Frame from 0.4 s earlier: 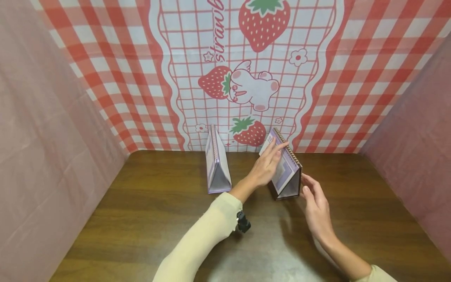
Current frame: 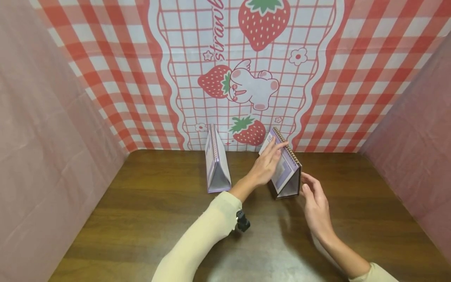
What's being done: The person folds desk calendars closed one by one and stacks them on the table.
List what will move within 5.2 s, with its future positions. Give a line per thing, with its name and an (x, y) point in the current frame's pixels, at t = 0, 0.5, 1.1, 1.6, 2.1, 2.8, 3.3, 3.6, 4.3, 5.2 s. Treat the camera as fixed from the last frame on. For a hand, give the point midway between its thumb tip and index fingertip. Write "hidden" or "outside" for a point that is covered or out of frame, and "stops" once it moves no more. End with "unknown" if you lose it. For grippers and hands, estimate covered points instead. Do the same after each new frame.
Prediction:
right hand: (307, 178) (307, 176) (306, 176) (307, 176) (309, 176) (311, 173) (316, 168) (317, 165) (316, 160) (310, 160)

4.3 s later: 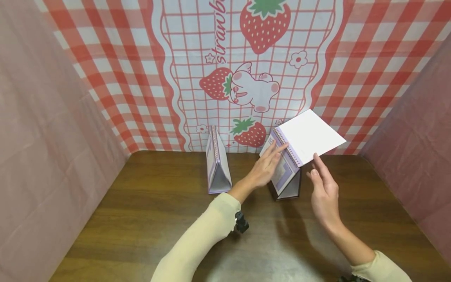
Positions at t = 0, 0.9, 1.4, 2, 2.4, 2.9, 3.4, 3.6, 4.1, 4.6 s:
brown 2027 spiral desk calendar: (289, 160) (288, 158) (287, 158) (285, 159) (284, 159) (280, 162) (279, 161) stops
right hand: (316, 161) (310, 162) (307, 161) (306, 162) (302, 164) (298, 167) (297, 169) (297, 170) (295, 174) (295, 177)

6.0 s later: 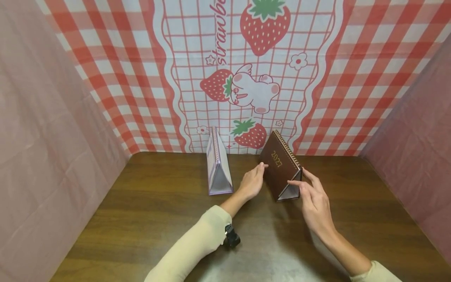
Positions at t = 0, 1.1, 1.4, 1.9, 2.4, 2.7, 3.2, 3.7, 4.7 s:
left hand: (269, 163) (267, 140) (269, 140) (273, 138) (268, 139) (267, 141) (263, 142) (262, 141) (261, 150)
right hand: (299, 182) (298, 179) (295, 179) (294, 179) (301, 175) (304, 172) (308, 170) (302, 172) (305, 164)

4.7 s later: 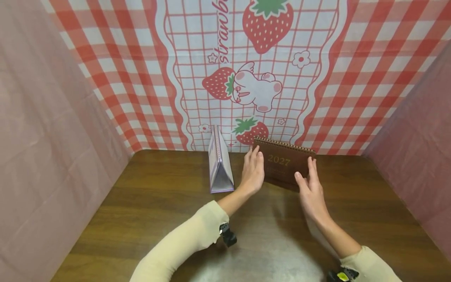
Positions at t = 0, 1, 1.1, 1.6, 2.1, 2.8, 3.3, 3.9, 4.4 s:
brown 2027 spiral desk calendar: (282, 164) (281, 164) (281, 164) (279, 165) (279, 166) (279, 165) (279, 166) (276, 169) (276, 175)
left hand: (263, 149) (259, 155) (259, 156) (259, 162) (256, 155) (256, 152) (254, 152) (252, 156) (250, 161)
right hand: (307, 163) (311, 159) (311, 158) (312, 156) (317, 151) (312, 150) (309, 154) (308, 157) (309, 161)

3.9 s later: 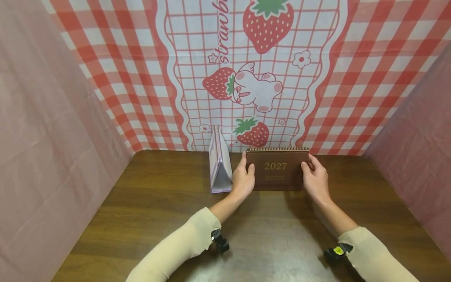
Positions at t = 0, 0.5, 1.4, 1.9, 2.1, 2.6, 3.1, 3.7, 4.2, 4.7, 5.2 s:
brown 2027 spiral desk calendar: (276, 169) (277, 175) (277, 176) (277, 176) (277, 177) (275, 181) (274, 189) (275, 197) stops
left hand: (252, 156) (251, 161) (250, 160) (250, 162) (250, 163) (251, 169) (251, 174) (256, 181) (257, 183) (270, 183) (275, 191)
right hand: (308, 157) (310, 162) (309, 161) (308, 160) (307, 162) (303, 165) (301, 175) (297, 184) (295, 187) (279, 179) (275, 184)

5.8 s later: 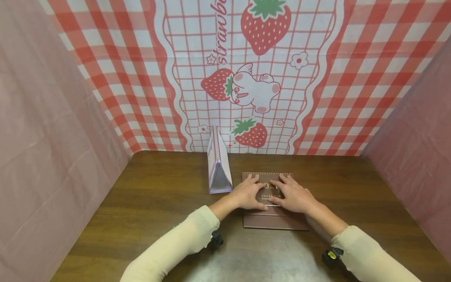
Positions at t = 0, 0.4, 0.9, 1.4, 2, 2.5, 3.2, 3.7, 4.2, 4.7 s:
left hand: (271, 195) (269, 196) (268, 203) (268, 205) (265, 210) (265, 211) (251, 193) (252, 194) (257, 195) (258, 193)
right hand: (273, 190) (273, 190) (275, 200) (275, 201) (278, 208) (278, 210) (294, 188) (293, 189) stops

